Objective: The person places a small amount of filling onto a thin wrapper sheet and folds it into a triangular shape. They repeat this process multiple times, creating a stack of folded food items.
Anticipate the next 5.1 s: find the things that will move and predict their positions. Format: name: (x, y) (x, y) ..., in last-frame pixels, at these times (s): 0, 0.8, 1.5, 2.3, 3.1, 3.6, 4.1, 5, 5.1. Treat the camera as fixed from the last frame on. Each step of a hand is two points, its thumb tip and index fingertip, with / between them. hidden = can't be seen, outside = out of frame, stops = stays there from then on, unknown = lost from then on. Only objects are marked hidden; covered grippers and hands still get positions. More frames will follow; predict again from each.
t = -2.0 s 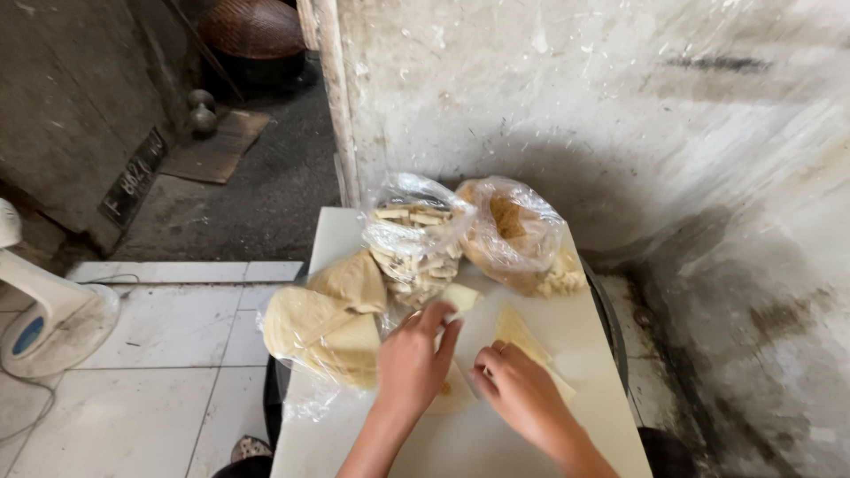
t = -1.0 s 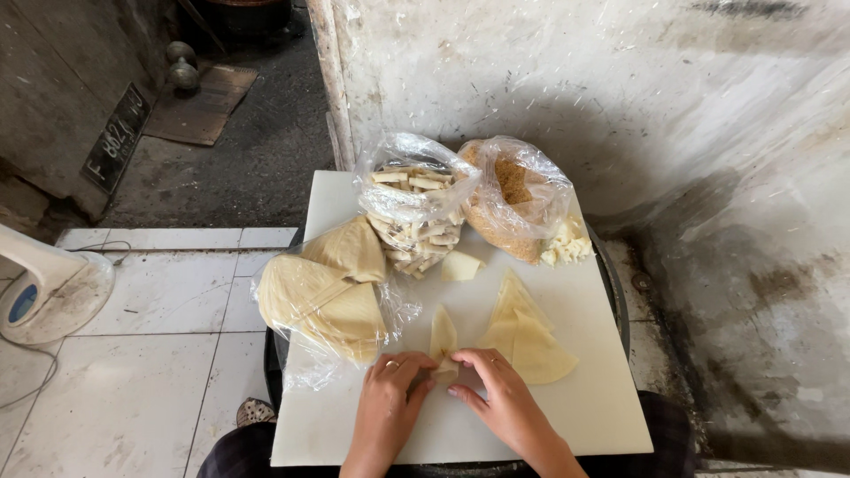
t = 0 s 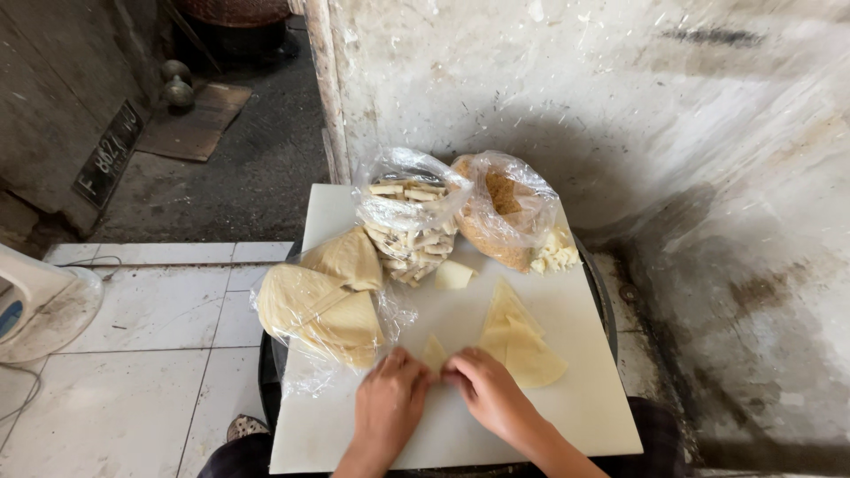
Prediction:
thin pastry wrapper with filling: (434, 360) (438, 388) (431, 359) (416, 273) (476, 263) (473, 273) (476, 276) (471, 271) (471, 270)
left hand: (430, 376)/(424, 376) (433, 405)/(426, 403) (410, 394)/(388, 373) (425, 386)/(419, 370) (474, 271)/(475, 270) (474, 280)/(472, 280) (478, 283)/(476, 280) (469, 277)/(470, 269) (468, 276)/(468, 269)
right hand: (453, 376)/(449, 371) (450, 400)/(450, 395) (459, 356)/(436, 319) (434, 282)/(437, 245) (540, 255)/(543, 233) (570, 291)/(542, 266) (564, 288)/(540, 273) (502, 288)/(480, 264) (506, 288)/(479, 265)

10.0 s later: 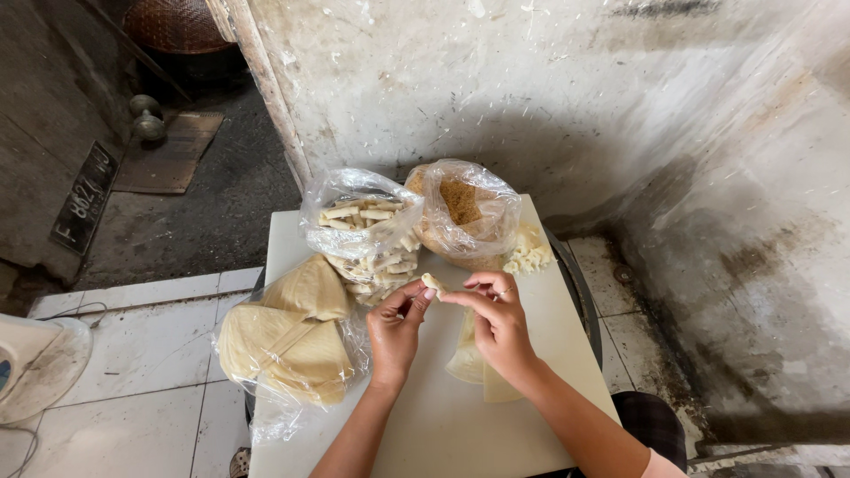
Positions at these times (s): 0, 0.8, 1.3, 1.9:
thin pastry wrapper with filling: (432, 285) (434, 286) (401, 291) hidden
left hand: (431, 292)/(428, 280) (433, 293)/(429, 279) (401, 297)/(396, 290) (386, 291)/(386, 282)
right hand: (478, 305)/(444, 293) (481, 305)/(448, 289) (497, 289)/(482, 268) (507, 271)/(510, 249)

